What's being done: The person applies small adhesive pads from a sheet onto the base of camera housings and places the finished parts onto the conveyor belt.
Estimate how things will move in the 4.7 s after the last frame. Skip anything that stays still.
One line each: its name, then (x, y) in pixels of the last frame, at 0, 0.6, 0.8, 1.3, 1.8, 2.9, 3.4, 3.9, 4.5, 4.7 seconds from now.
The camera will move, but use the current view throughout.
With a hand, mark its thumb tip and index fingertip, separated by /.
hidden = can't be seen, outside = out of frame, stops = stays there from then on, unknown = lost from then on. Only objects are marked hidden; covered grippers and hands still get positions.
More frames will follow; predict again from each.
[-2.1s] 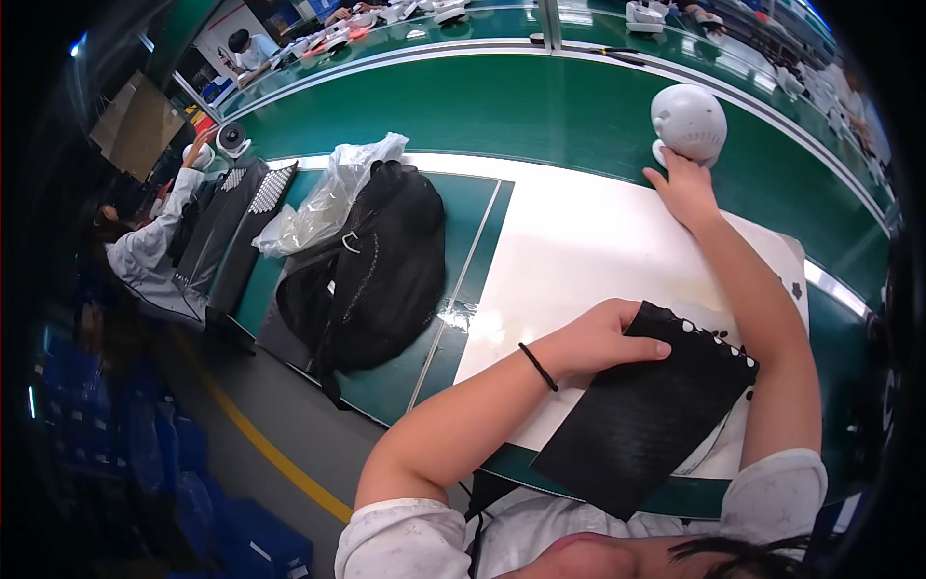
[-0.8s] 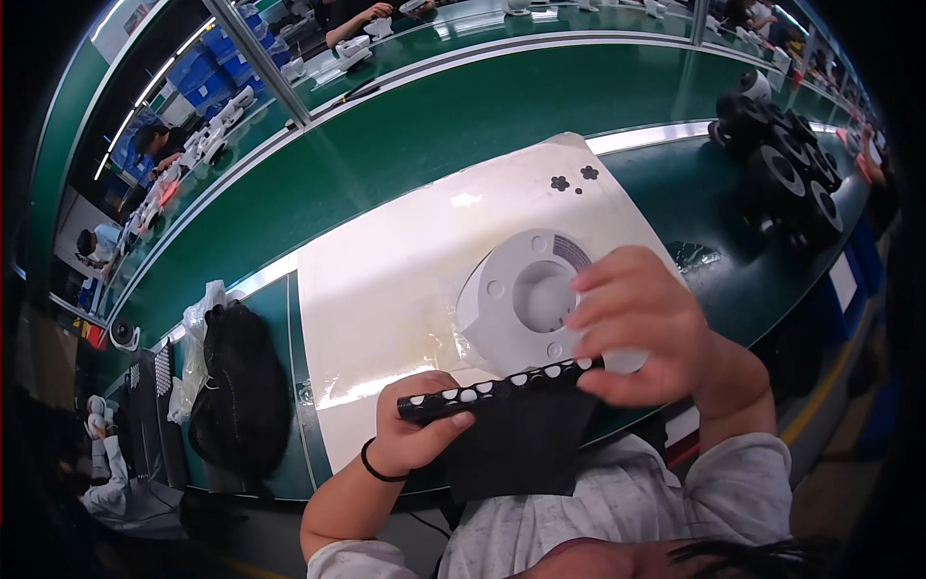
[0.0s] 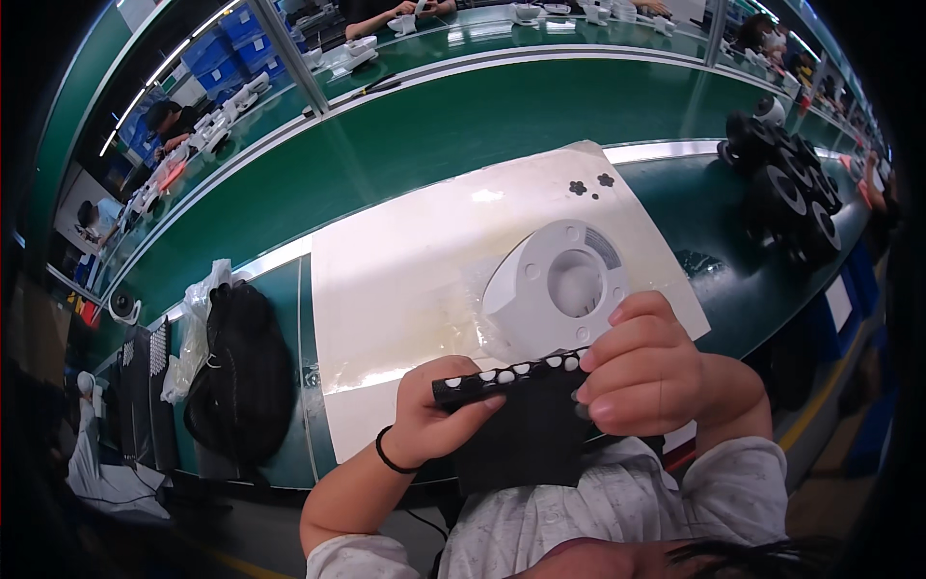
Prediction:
black adhesive pad sheet: (521, 420) (529, 420) (526, 419) (523, 420) (521, 419) (524, 423) (525, 423) (531, 427) (547, 427) (549, 433)
small round black pad: hidden (573, 190) (571, 211) (568, 219) (532, 274) stops
small round black pad: (582, 411) (592, 133) (604, 158) (615, 163) (531, 204) (583, 334) stops
left hand: (492, 401)/(484, 393) (489, 401)/(481, 397) (493, 396)/(475, 397) (491, 389)/(469, 395) (492, 389)/(475, 393) (493, 396)/(484, 391) (489, 398)/(481, 390) (494, 403)/(491, 390) (499, 412)/(502, 392) (502, 416)/(512, 397)
right hand: (591, 411)/(586, 410) (593, 236)/(597, 140) (591, 242)/(600, 158) (598, 258)/(600, 175) (556, 277)/(535, 209) (589, 347)/(597, 335) (603, 368)/(601, 342) (602, 394)/(594, 368) (587, 399)/(566, 398) (584, 409)/(565, 401)

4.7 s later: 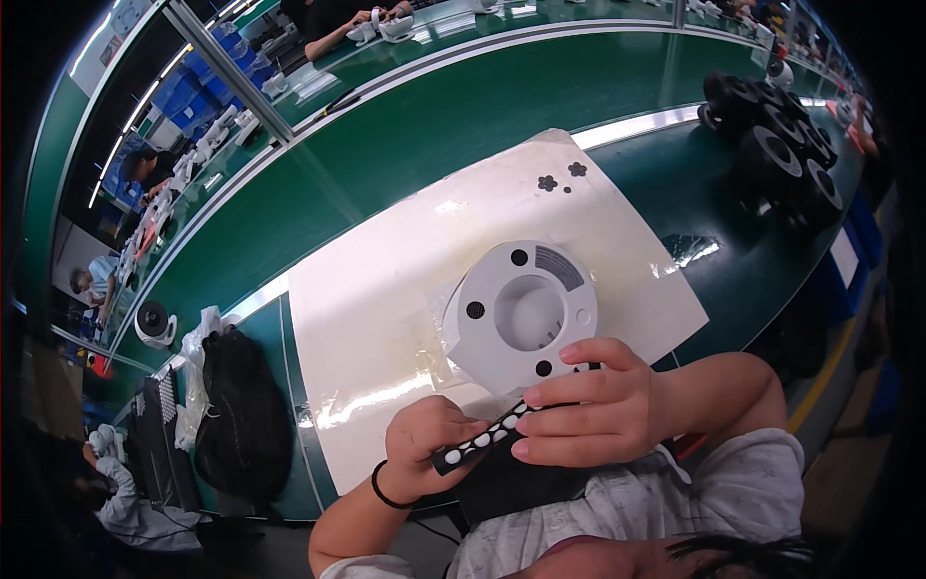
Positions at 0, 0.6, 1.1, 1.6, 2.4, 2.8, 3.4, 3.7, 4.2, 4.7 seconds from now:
black adhesive pad sheet: (521, 466) (525, 466) (521, 465) (515, 465) (527, 452) (535, 445) (535, 446) (535, 448) (536, 445) (519, 450)
left hand: (480, 445)/(484, 429) (489, 448)/(492, 433) (492, 435)/(486, 424) (494, 433)/(484, 429) (483, 429)/(460, 429) (482, 435)/(468, 427) (492, 436)/(489, 421) (490, 437)/(487, 422) (493, 432)/(488, 416) (494, 421)/(477, 420)
right hand: (551, 444)/(526, 441) (551, 451)/(523, 465) (552, 422)/(523, 429) (547, 430)/(520, 437) (571, 398)/(535, 374) (611, 319)/(578, 241) (632, 366)/(596, 340) (634, 374)/(595, 348) (629, 374)/(593, 345) (535, 282)/(532, 250)

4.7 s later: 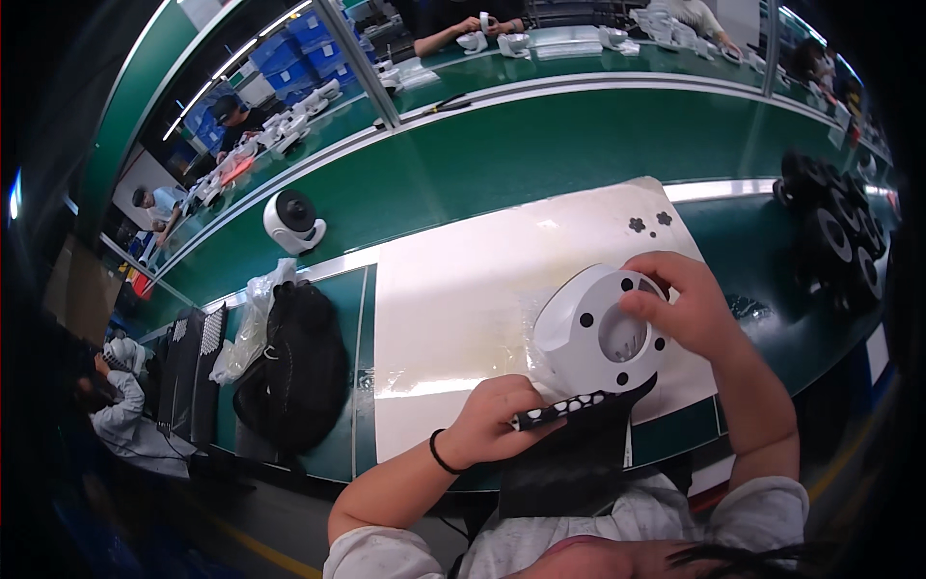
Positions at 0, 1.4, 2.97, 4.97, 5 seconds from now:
black adhesive pad sheet: (567, 452) (556, 430) (539, 417) stops
white camera housing: (600, 327) (615, 135) (739, 136) stops
left hand: (550, 421)/(539, 416) (539, 393)/(518, 398) (513, 366)/(516, 361) stops
right hand: (626, 303)/(623, 278) (592, 187)/(599, 176) (596, 188)/(596, 189) stops

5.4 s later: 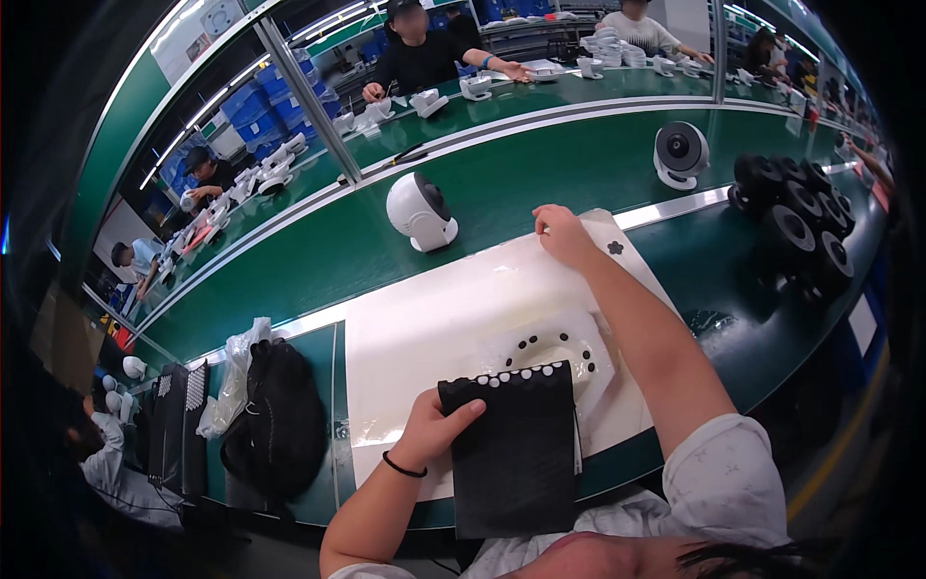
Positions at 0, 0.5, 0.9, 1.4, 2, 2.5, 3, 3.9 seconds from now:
black adhesive pad sheet: (512, 449) (514, 448) (517, 442) (520, 444) (523, 473) (521, 476) (503, 481) (514, 487)
white camera housing: (420, 210) (420, 210) (420, 210) (472, 198) (544, 351) (528, 357) stops
left hand: (481, 405)/(482, 401) (482, 405)/(485, 400) (488, 400)/(493, 396) (491, 401)/(493, 396) (491, 460)/(475, 451) (503, 442)/(481, 448) (497, 433)/(484, 441) (488, 436)/(488, 425)
right hand: (546, 230)/(542, 234) (535, 238)/(530, 237) (489, 247)/(495, 220) (499, 229)/(515, 202) (520, 286)/(550, 289) (512, 420)/(510, 398) (508, 435)/(498, 424) (462, 464)/(400, 456)

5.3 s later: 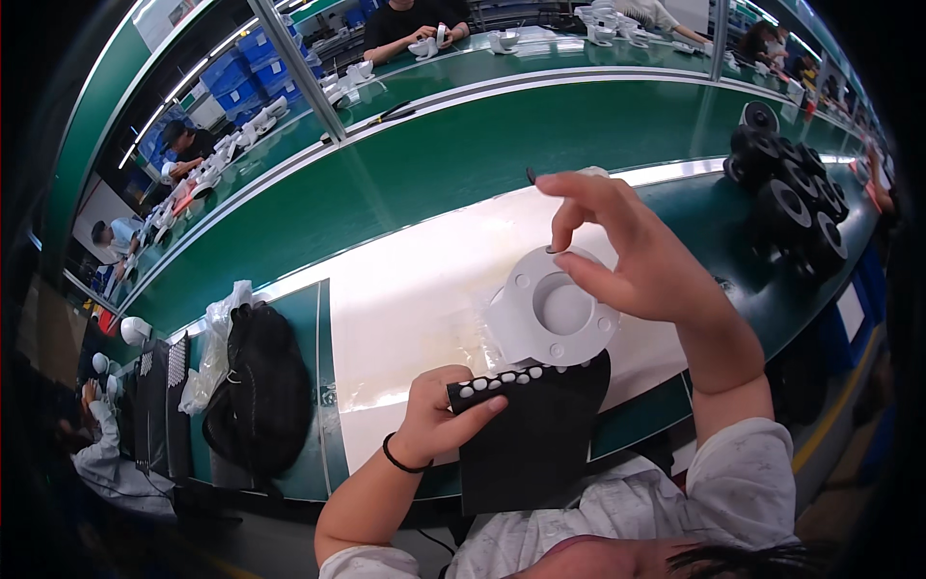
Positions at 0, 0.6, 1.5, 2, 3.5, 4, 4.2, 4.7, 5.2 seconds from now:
small round black pad: (551, 249) hidden hidden hidden (571, 258) stops
small round black pad: (531, 177) (491, 211) (497, 255) (561, 354) hidden (559, 351) stops
small round black pad: hidden hidden hidden hidden (553, 389) (599, 306) (606, 325) stops
left hand: (500, 401)/(464, 412) (501, 403)/(469, 412) (505, 403)/(475, 411) (506, 406)/(478, 413) (498, 420)/(479, 415) (503, 410)/(484, 409) stops
right hand: (569, 264)/(535, 191) (547, 291)/(500, 218) (560, 296)/(510, 259) (581, 349)/(580, 347) (576, 395)/(539, 368) (616, 299)/(587, 254) (623, 322)/(590, 290) (638, 331)/(610, 316) (632, 366)/(618, 348)

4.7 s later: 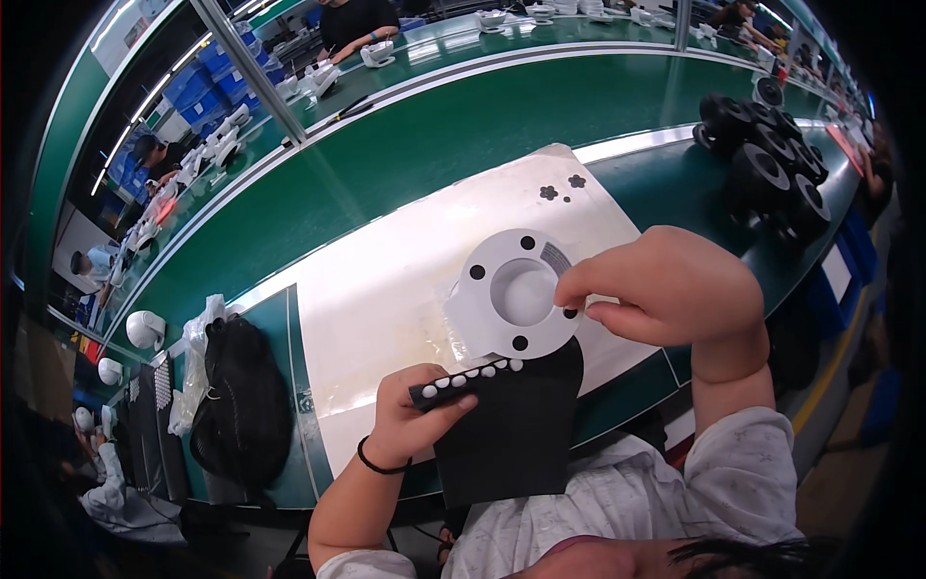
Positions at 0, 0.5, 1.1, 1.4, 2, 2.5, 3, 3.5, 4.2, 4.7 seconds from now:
black adhesive pad sheet: (506, 424) (507, 425) (497, 428) (491, 417) (480, 401) (443, 370) (452, 365) (444, 369) (457, 372) (453, 372)
white camera housing: (514, 295) (514, 295) (503, 277) (482, 136) (535, 105) (532, 120) stops
small round black pad: (527, 242) (527, 242) (499, 223) hidden hidden hidden hidden hidden hidden hidden
small round black pad: (477, 272) (477, 272) (547, 288) hidden hidden hidden hidden hidden hidden hidden
small round black pad: (519, 343) (519, 343) (584, 260) hidden hidden hidden hidden hidden hidden hidden
left hand: (470, 400)/(450, 401) (471, 397)/(447, 404) (481, 384)/(462, 388) (478, 370)/(469, 365) (464, 354)/(464, 334) (404, 318)/(405, 298) (405, 321)/(375, 284) (399, 323)/(377, 299) (408, 320)/(392, 305) (403, 318)/(387, 300)
right hand: (603, 313)/(570, 299) (599, 350)/(582, 332) (537, 208)/(533, 208) (500, 124)/(501, 118) (509, 139)/(507, 130) (489, 312)/(449, 252) (466, 298)/(445, 264) (454, 295)/(441, 263) (467, 282)/(464, 269) (462, 280)/(457, 268)

